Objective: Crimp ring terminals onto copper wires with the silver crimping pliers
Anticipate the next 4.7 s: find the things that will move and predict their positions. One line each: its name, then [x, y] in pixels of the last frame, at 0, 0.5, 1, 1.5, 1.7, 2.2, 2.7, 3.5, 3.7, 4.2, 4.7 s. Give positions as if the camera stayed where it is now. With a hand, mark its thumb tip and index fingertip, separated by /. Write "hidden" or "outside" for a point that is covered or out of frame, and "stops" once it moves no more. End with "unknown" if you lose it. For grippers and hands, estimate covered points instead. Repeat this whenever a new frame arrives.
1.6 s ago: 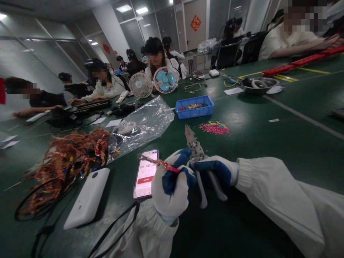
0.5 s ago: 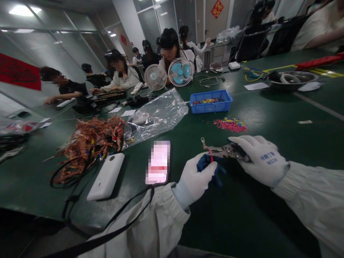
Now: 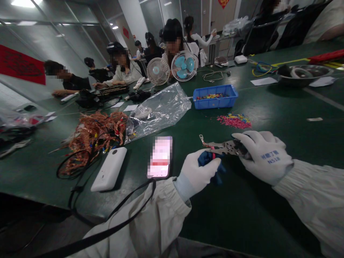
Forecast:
left hand: [221, 158]/[223, 158] [222, 158]/[221, 159] [221, 159]/[220, 158] [219, 159]/[219, 160] [219, 159]/[219, 160] [218, 159]/[218, 162] [218, 158]/[218, 162] [217, 159]/[216, 164] [218, 159]/[217, 163] [217, 158]/[216, 158] [219, 159]/[218, 159]
right hand: [241, 151]/[234, 136] [238, 151]/[235, 143] [238, 150]/[235, 143] [236, 151]/[236, 145] [236, 151]/[236, 148] [237, 151]/[240, 151] [238, 151]/[234, 142] [236, 149]/[238, 150] [237, 150]/[236, 146] [233, 151]/[235, 146] [236, 149]/[234, 142]

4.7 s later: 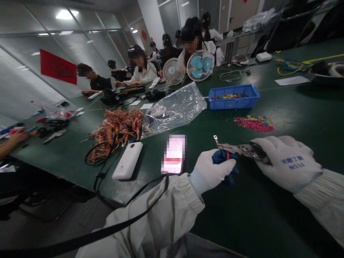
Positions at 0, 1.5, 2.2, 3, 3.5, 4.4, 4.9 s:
silver crimping pliers: [253, 152] [252, 152] [251, 151] [250, 151] [256, 153] [259, 147] [253, 150]
left hand: [237, 161]/[235, 161] [237, 159]/[236, 159] [236, 158]/[236, 159] [234, 157]/[233, 160] [237, 160]/[236, 162] [243, 157]/[241, 160] [246, 156]/[238, 162]
right hand: [256, 153]/[253, 145] [254, 154]/[254, 147] [256, 154]/[253, 143] [253, 150]/[256, 152] [255, 154]/[259, 156] [263, 153]/[258, 141] [256, 154]/[253, 143]

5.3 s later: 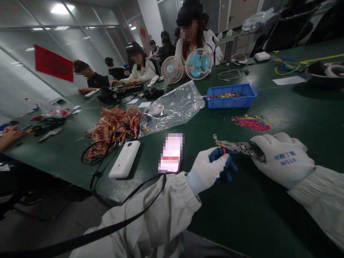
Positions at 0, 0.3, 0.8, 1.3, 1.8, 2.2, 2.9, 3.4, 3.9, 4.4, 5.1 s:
silver crimping pliers: [249, 149] [251, 148] [250, 147] [252, 149] [253, 146] [259, 141] [257, 146] [263, 145] [280, 136] [274, 138] [270, 148]
copper wire with red sleeve and ring terminal: [223, 147] [224, 145] [223, 146] [223, 146] [225, 145] [218, 134] [226, 139] [227, 136] [237, 126] [235, 130] [228, 140]
left hand: [238, 154]/[233, 159] [242, 153]/[238, 155] [238, 153]/[236, 154] [241, 155]/[238, 154] [232, 155]/[228, 153] [224, 141]/[224, 143] [230, 147]/[229, 146] [231, 154]/[223, 136] [233, 159]/[217, 133] [229, 154]/[213, 128] [229, 154]/[230, 142]
right hand: [252, 150]/[252, 147] [253, 149]/[254, 145] [252, 150]/[251, 141] [251, 149]/[255, 148] [255, 147]/[255, 142] [261, 144]/[259, 133] [257, 151]/[252, 138] [260, 147]/[258, 142] [282, 136]/[285, 133] [279, 138]/[281, 137] [261, 150]/[265, 151]

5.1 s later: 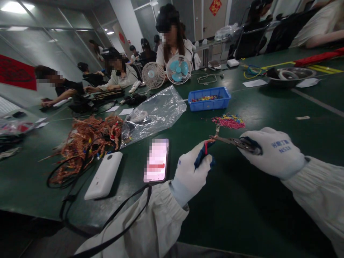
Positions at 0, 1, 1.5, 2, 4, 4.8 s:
silver crimping pliers: [245, 144] [249, 152] [248, 149] [270, 145] hidden [231, 148]
copper wire with red sleeve and ring terminal: [210, 141] [224, 152] [222, 149] [208, 135] [207, 146] [205, 150]
left hand: [211, 155]/[211, 143] [223, 173]/[224, 165] [222, 168]/[223, 159] [202, 151]/[206, 141] [215, 159]/[216, 152] [215, 160]/[216, 156]
right hand: [239, 147]/[242, 147] [245, 155]/[249, 157] [245, 155]/[245, 159] [277, 154]/[277, 145] unknown

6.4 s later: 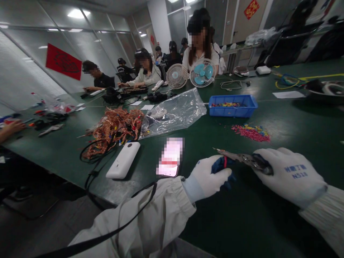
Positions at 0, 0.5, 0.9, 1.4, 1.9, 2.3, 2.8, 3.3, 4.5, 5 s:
right hand: [253, 164]/[253, 161] [254, 164]/[250, 155] [254, 164]/[252, 158] [255, 164]/[252, 157] [256, 165]/[253, 160] [256, 165]/[253, 159] [255, 165]/[254, 157] [255, 165]/[251, 151] [255, 164]/[251, 151] [252, 165]/[254, 161]

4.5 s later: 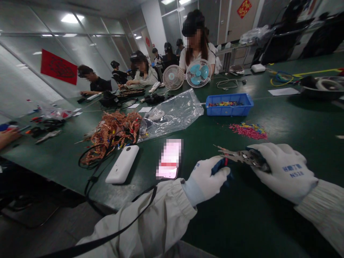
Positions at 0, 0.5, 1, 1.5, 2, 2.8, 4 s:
right hand: [254, 162]/[249, 149] [251, 163]/[252, 159] [252, 162]/[251, 157] [249, 163]/[249, 157] [251, 161]/[250, 156] [250, 163]/[252, 162] [251, 161]/[252, 159]

